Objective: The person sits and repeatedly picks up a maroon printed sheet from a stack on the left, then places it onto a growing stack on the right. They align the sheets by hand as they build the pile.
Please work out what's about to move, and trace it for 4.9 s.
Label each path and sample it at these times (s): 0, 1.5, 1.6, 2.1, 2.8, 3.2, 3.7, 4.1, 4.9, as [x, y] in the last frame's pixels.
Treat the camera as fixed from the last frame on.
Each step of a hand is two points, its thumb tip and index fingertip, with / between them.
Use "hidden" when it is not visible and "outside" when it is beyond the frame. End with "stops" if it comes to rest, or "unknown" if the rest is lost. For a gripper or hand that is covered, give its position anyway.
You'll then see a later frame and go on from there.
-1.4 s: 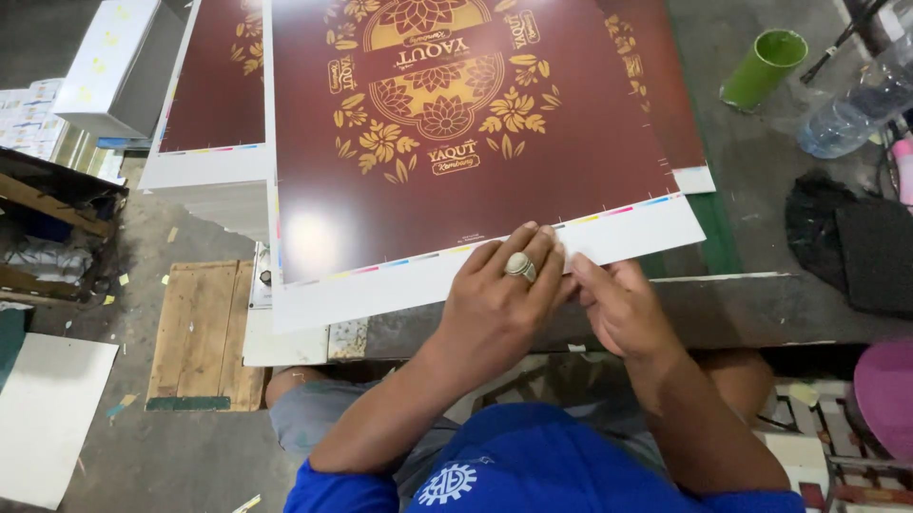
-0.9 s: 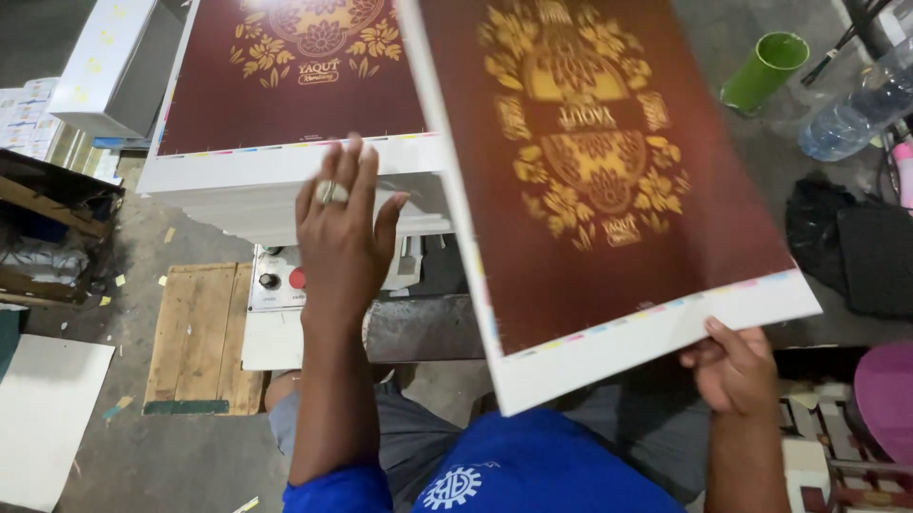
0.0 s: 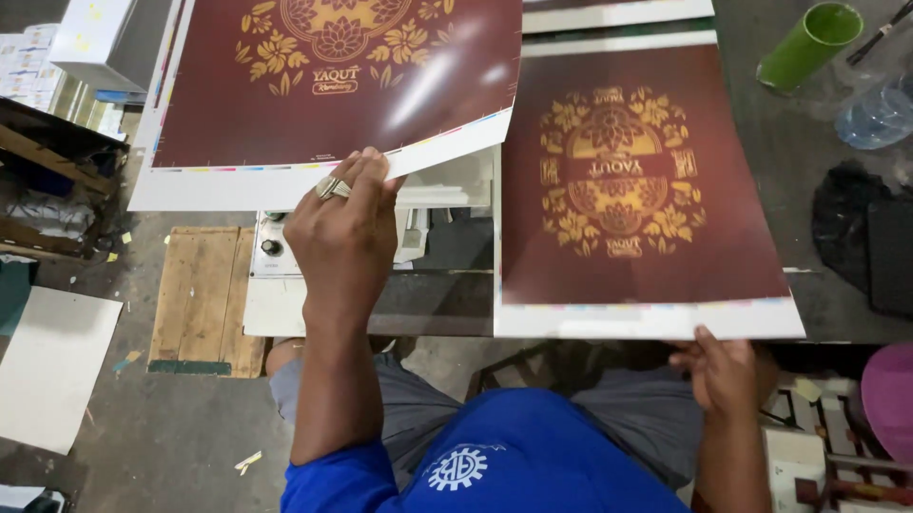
maroon printed sheet: [622, 174] hidden hidden [594, 27] hidden hidden hidden hidden hidden
maroon printed sheet: [340, 57] [600, 126] [626, 150] [631, 196] [605, 134] [661, 109] hidden hidden hidden
maroon printed sheet: hidden [295, 52] [295, 52] [312, 59] [324, 77] [409, 109] [526, 106] [643, 163] [611, 182]
maroon printed sheet: hidden hidden hidden hidden hidden [185, 71] [185, 71] [185, 71] [336, 90]
left hand: [390, 171]/[380, 157] [403, 184]/[379, 155] [420, 165]/[382, 113] [363, 130]/[362, 120] [391, 186]/[385, 171] [541, 256]/[523, 227] [506, 280]/[474, 225] [431, 177]/[373, 100] [399, 189]/[388, 171]
right hand: [703, 328]/[703, 313] [726, 309]/[726, 305] [742, 327]/[740, 324] [749, 360]/[755, 355] [704, 260]/[700, 251] [648, 266]/[648, 244] [682, 270]/[682, 245] [754, 343]/[751, 337] [716, 326]/[720, 312]

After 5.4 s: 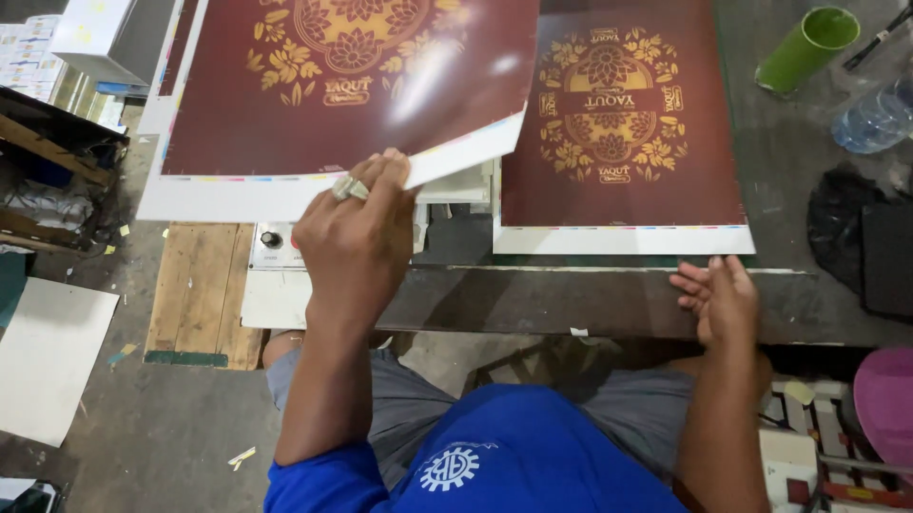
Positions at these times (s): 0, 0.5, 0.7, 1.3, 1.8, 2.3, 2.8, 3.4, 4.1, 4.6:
maroon printed sheet: [349, 64] [484, 89] [524, 90] [670, 164] [639, 191] [622, 131] [667, 89] hidden hidden hidden
maroon printed sheet: hidden [235, 47] [235, 47] [235, 47] [336, 46] [358, 67] [409, 83] [546, 90] [669, 184] [623, 159]
maroon printed sheet: hidden hidden hidden hidden hidden hidden [186, 53] [186, 53] [325, 36] [358, 65]
left hand: [407, 182]/[399, 157] [609, 293]/[595, 250] [578, 317]/[562, 248] [449, 176]/[402, 102] [372, 128]/[362, 132] [428, 176]/[424, 161] [513, 243]/[503, 222] [498, 266]/[473, 214] [385, 96]/[389, 92] [428, 173]/[426, 158]
right hand: [713, 260]/[707, 251] [627, 283]/[611, 240] [641, 260]/[631, 232] [749, 350]/[747, 351] [732, 356]/[732, 354] [702, 253]/[700, 241] [654, 267]/[650, 247] [691, 271]/[691, 250] [765, 368]/[768, 359] [706, 294]/[710, 281]

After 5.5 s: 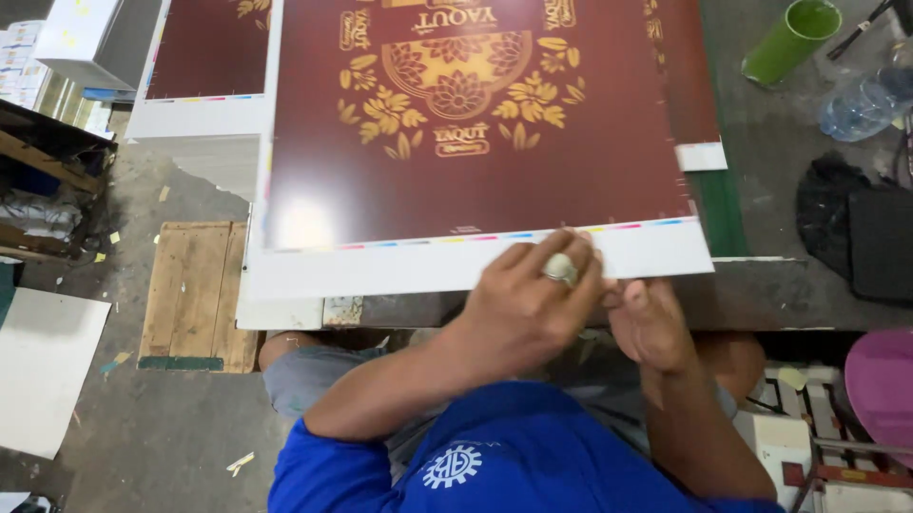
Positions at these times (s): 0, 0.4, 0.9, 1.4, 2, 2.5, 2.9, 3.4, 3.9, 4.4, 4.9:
maroon printed sheet: [464, 86] [550, 92] [670, 154] [614, 167] [604, 98] [604, 98] hidden hidden hidden hidden hidden
maroon printed sheet: [207, 50] [207, 50] [207, 50] [345, 63] [342, 66] [463, 83] [558, 93] [664, 164] [607, 160] [608, 102] [608, 102]
maroon printed sheet: hidden hidden hidden hidden hidden [209, 48] [209, 48] [322, 51] [335, 70] [339, 70] [428, 98]
left hand: [604, 287]/[595, 253] [516, 289]/[493, 225] [433, 160]/[395, 98] [410, 158]/[403, 144] [418, 186]/[411, 166] [568, 290]/[577, 243] [472, 230]/[448, 179] [399, 159]/[387, 117] [417, 180]/[407, 159] [438, 206]/[428, 180] [566, 289]/[577, 242]
right hand: [628, 278]/[612, 235] [691, 271]/[692, 247] [765, 346]/[767, 335] [707, 317]/[714, 298] [695, 230]/[688, 223] [619, 279]/[597, 254] [702, 281]/[700, 268] [760, 358]/[760, 337] [712, 303]/[714, 291] [703, 254]/[701, 246] [621, 255]/[588, 227]

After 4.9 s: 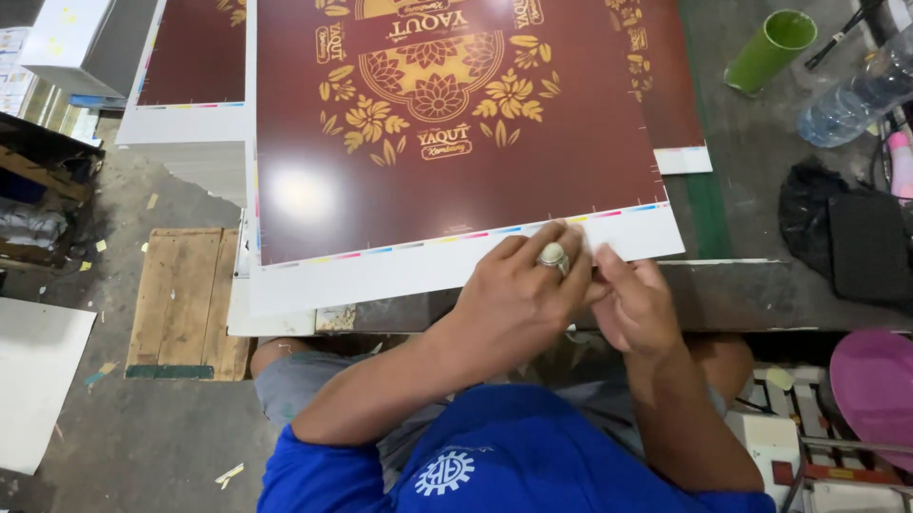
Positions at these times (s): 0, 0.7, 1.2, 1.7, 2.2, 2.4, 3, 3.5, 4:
maroon printed sheet: [442, 93] [643, 156] [620, 187] [599, 124] [677, 80] [677, 80] [677, 80] [677, 80] hidden
maroon printed sheet: [193, 54] [193, 54] [338, 40] [327, 50] [466, 60] [486, 75] [633, 141] [623, 194] [601, 143]
maroon printed sheet: hidden hidden hidden hidden [216, 49] [216, 49] [216, 49] [337, 52] [328, 59]
left hand: [567, 288]/[578, 241] [441, 161]/[390, 94] [391, 117]/[376, 107] [388, 136]/[385, 116] [542, 224]/[535, 200] [567, 277]/[580, 227] [440, 178]/[403, 108] [401, 129]/[390, 127] [395, 146]/[393, 125]
right hand: [620, 256]/[586, 228] [738, 337]/[737, 336] [722, 342]/[723, 331] [697, 250]/[689, 241] [628, 263]/[622, 239] [617, 253]/[596, 219] [734, 326]/[735, 315] [733, 354]/[737, 351] [692, 269]/[689, 258]

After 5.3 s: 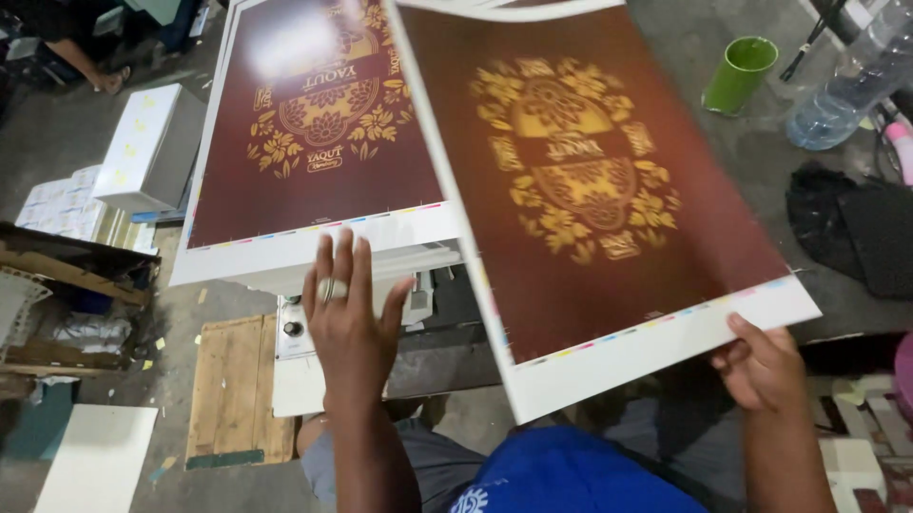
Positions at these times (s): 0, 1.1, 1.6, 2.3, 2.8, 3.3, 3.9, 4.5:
maroon printed sheet: [578, 164] [561, 209] [524, 97] [524, 97] [524, 97] [524, 97] hidden hidden
maroon printed sheet: [325, 93] [321, 144] [311, 139] [501, 156] [634, 207] [590, 237] [535, 104] [535, 104]
maroon printed sheet: hidden hidden hidden [254, 151] [314, 137] [329, 164] [266, 169] [414, 203]
left hand: [393, 272]/[363, 244] [367, 269]/[353, 241] [335, 261]/[343, 241] [487, 364]/[463, 316] [366, 249]/[359, 227] [394, 276]/[382, 245] [303, 232]/[298, 220] [580, 364]/[569, 324]
right hand: [733, 319]/[731, 307] [708, 314]/[705, 302] [687, 299]/[683, 287] [667, 292]/[664, 279] [777, 367]/[773, 367] [724, 370]/[726, 356] [684, 290]/[688, 280] [617, 284]/[610, 250]

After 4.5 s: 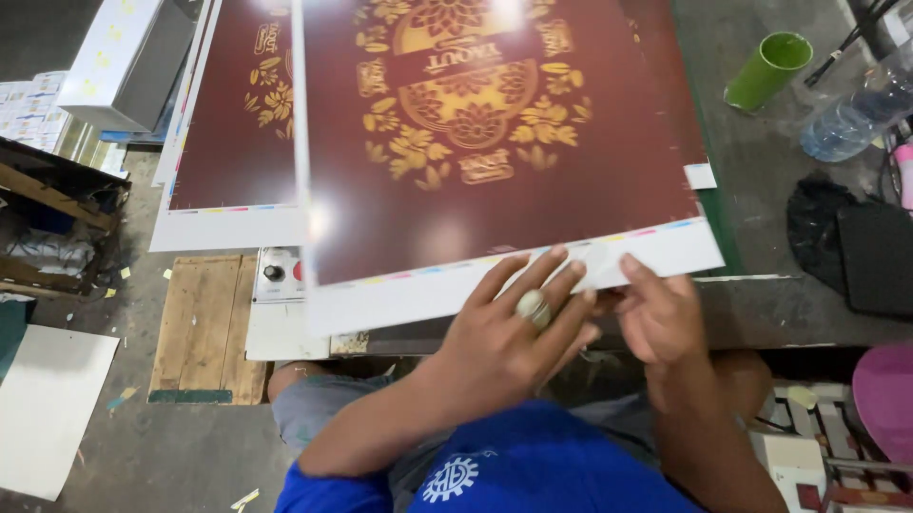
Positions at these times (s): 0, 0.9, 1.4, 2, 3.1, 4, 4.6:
maroon printed sheet: [478, 107] [615, 214] [598, 179] [585, 125] hidden hidden hidden
maroon printed sheet: [240, 100] [328, 92] [326, 100] [315, 96] [603, 154] [605, 178] [625, 115]
maroon printed sheet: hidden hidden hidden hidden [300, 35] [354, 94] [389, 102]
left hand: [588, 332]/[583, 290] [365, 184]/[359, 171] [374, 196]/[369, 182] [366, 196]/[361, 181] [406, 173]/[350, 108] [395, 189]/[387, 180] [464, 248]/[461, 232]
right hand: [627, 259]/[623, 224] [735, 376]/[742, 360] [708, 319]/[712, 304] [692, 242]/[681, 241] [725, 332]/[722, 318] [690, 313]/[689, 300] [638, 281]/[632, 265]

